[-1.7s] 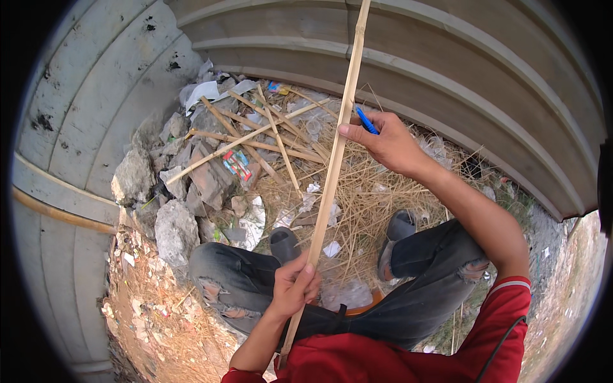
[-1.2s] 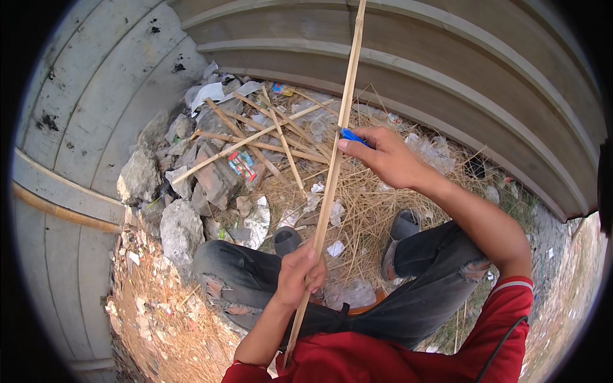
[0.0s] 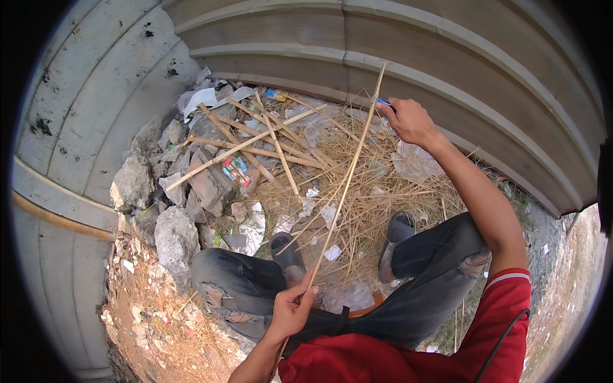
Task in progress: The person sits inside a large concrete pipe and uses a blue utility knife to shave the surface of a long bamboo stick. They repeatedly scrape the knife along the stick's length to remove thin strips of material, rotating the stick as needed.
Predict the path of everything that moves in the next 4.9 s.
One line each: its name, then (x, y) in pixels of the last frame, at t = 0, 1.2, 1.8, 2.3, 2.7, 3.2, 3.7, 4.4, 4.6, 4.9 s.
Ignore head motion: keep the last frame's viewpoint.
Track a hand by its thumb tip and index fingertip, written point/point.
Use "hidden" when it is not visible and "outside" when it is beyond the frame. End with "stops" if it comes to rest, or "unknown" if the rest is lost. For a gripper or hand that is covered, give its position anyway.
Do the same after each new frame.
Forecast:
long bamboo stick: (336, 218) (339, 228) (294, 208) (309, 205) (321, 212) (337, 225) (341, 210) (346, 212) (345, 204) (340, 205)
blue utility knife: (384, 102) (383, 121) (334, 173) (325, 201) (360, 107) (422, 96) (401, 100) (401, 104) (397, 104) (396, 102)
left hand: (315, 290)/(311, 270) (311, 298)/(315, 283) (299, 247)/(293, 228) (308, 259)/(304, 239) (308, 276)/(306, 257) (300, 304)/(301, 288) (315, 296)/(314, 277) unknown
right hand: (377, 107)/(390, 119) (375, 126)/(377, 120) (334, 182)/(345, 179) (317, 203)/(330, 197) (351, 113)/(362, 123) (413, 94)/(421, 101) (378, 95)/(378, 101) (379, 103)/(382, 108) (375, 103)/(377, 108) (369, 99)/(372, 102)

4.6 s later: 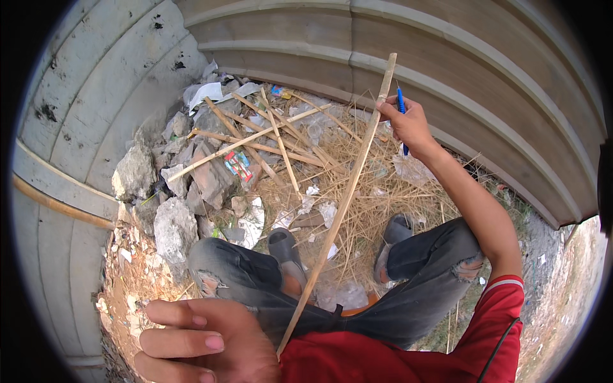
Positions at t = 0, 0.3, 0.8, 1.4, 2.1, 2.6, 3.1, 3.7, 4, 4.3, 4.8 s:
long bamboo stick: (345, 201) (340, 201) (316, 186) (319, 202) (315, 206) (323, 205) (318, 207) (162, 172) (235, 221) (304, 199) (323, 188)
blue utility knife: (401, 105) (400, 103) (351, 149) (360, 120) (363, 137) (375, 131) (392, 112) (342, 153) (345, 226) (349, 202) (367, 187)
left hand: outside (327, 197)/(309, 159) (319, 192)/(320, 170) (321, 209)/(321, 189) (312, 214)/(320, 198) (322, 216)/(328, 199) (314, 216)/(315, 199) (35, 229)/(44, 213) (192, 254)/(205, 235) (289, 257)/(281, 236) (298, 268)/(314, 249)
right hand: (380, 103)/(381, 108) (373, 99)/(376, 102) (343, 155)/(357, 160) (348, 131)/(365, 134) (351, 144)/(373, 148) (363, 140)/(364, 127) (367, 118)/(370, 126) (317, 172)/(324, 176) (297, 179)/(294, 197) (309, 153)/(306, 163) (321, 146)/(316, 151)

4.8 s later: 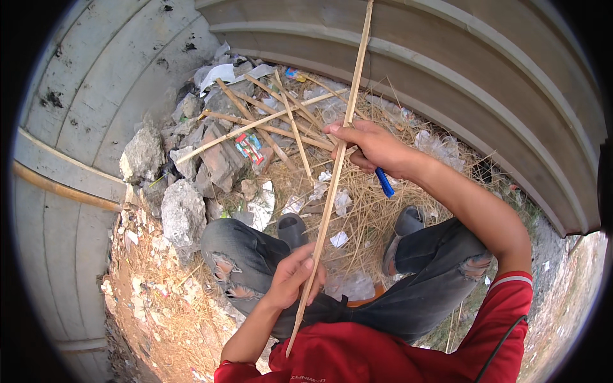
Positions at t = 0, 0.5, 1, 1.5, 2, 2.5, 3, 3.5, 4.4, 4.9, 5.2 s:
long bamboo stick: (336, 177) (308, 166) (302, 153) (297, 153) (323, 156) (298, 156) (328, 155) (331, 158) (322, 162) (371, 169) (348, 157)
blue utility knife: (382, 178) (386, 164) (359, 154) (337, 179) (351, 109) (342, 170) (346, 135) (341, 172) (343, 147) (437, 71) (388, 103)
left hand: (307, 260)/(324, 240) (285, 216)/(311, 203) (299, 205)/(301, 178) (299, 211)/(295, 179) (311, 229)/(311, 201) (297, 220)/(299, 192) (307, 235)/(318, 212) (304, 233)/(321, 215) (300, 241)/(317, 225) (314, 260)/(332, 243) (316, 246)/(331, 221)
right hand: (337, 132)/(330, 138) (374, 174)/(376, 164) (351, 168)/(350, 153) (331, 188)/(346, 180) (342, 131)/(357, 131) (333, 178)/(352, 174) (331, 159)/(350, 155) (335, 173)/(351, 168) (344, 146)/(357, 148) (435, 73)/(439, 94) (367, 103)/(375, 129)

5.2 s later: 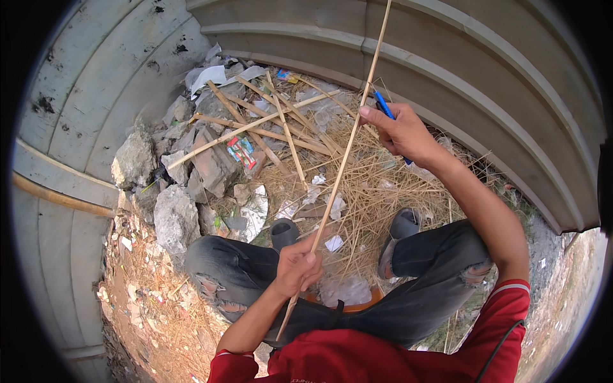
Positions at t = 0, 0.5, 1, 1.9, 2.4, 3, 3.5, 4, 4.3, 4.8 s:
long bamboo stick: (344, 165) (371, 140) (321, 135) (350, 127) (381, 139) (350, 161) (341, 151) (306, 161) (302, 163) (302, 174)
blue utility knife: (385, 108) (414, 69) (323, 216) (327, 217) (411, 103) (373, 125) (353, 169) (320, 217) (317, 209) (356, 159)
left hand: (313, 255)/(327, 229) (323, 273)/(334, 247) (305, 245)/(312, 224) (307, 255)/(319, 239) (311, 284)/(323, 265) (320, 254)/(325, 222) (322, 233)/(322, 200) (301, 226)/(298, 195) (299, 225)/(296, 195) (300, 250)/(297, 221)
right hand: (364, 108)/(372, 134) (388, 60)/(387, 82) (320, 224)/(340, 212) (328, 212)/(347, 199) (389, 101)/(387, 122) (348, 133)/(343, 150) (337, 185)/(350, 175) (317, 231)/(337, 211) (313, 219)/(335, 198) (347, 169)/(368, 170)

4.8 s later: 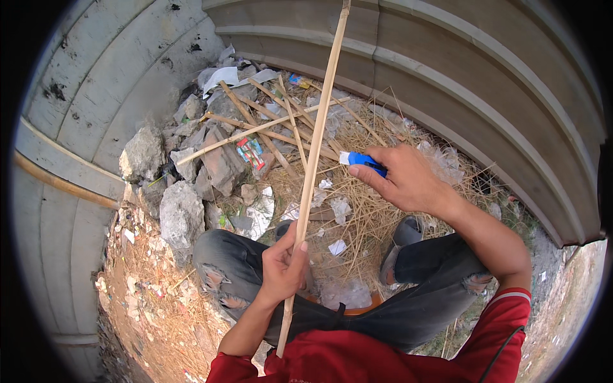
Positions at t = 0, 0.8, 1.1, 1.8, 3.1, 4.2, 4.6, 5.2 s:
long bamboo stick: (311, 174) (322, 174) (336, 184) (343, 197) (351, 224) (322, 168) (326, 175) (363, 201)
blue utility knife: (364, 162) (331, 227) (370, 130) (389, 120) (447, 107) (339, 188) (338, 195) (440, 99)
left hand: (306, 248)/(304, 220) (314, 245)/(313, 218) (318, 262)/(317, 235) (307, 285)/(319, 265) (303, 320)/(310, 301) (314, 215)/(320, 189) (314, 229)/(317, 204) (327, 260)/(336, 236)
right hand: (355, 170)/(375, 173) (325, 233)/(345, 225) (359, 133)/(382, 154) (375, 123)/(392, 145) (437, 105)/(440, 123) (336, 188)/(354, 185) (334, 196)/(352, 190) (432, 98)/(442, 112)

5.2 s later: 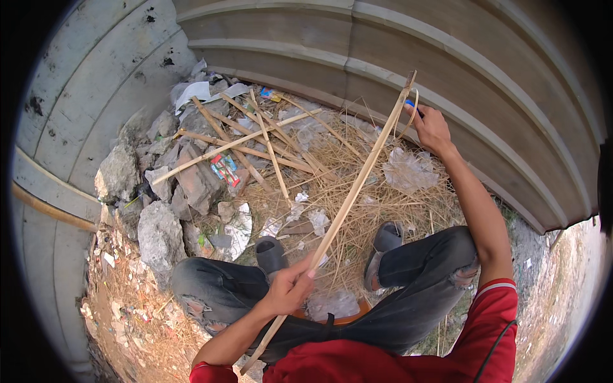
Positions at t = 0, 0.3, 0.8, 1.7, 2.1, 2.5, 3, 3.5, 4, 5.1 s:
long bamboo stick: (343, 213) (338, 215) (316, 224) (323, 241) (333, 248) (334, 248) (331, 245) (324, 233) (320, 221) (319, 217)
blue utility knife: (413, 107) (409, 110) (375, 138) (370, 167) (386, 161) (379, 164) (386, 145) (415, 115) (344, 158) (335, 203)
left hand: (313, 273)/(319, 249) (305, 274)/(314, 254) (316, 237)/(320, 226) (317, 251)/(324, 244) (327, 261)/(334, 255) (328, 261)/(334, 253) (326, 259)/(331, 248) (313, 246)/(327, 240) (311, 235)/(327, 226) (316, 249)/(315, 228)
right hand: (405, 107)/(414, 120) (402, 109)/(413, 120) (367, 143)/(385, 151) (372, 176)/(368, 163) (382, 183)/(382, 175) (377, 179)/(378, 175) (375, 158)/(377, 160) (397, 118)/(404, 114) (327, 166)/(334, 173) (331, 204)/(347, 205)

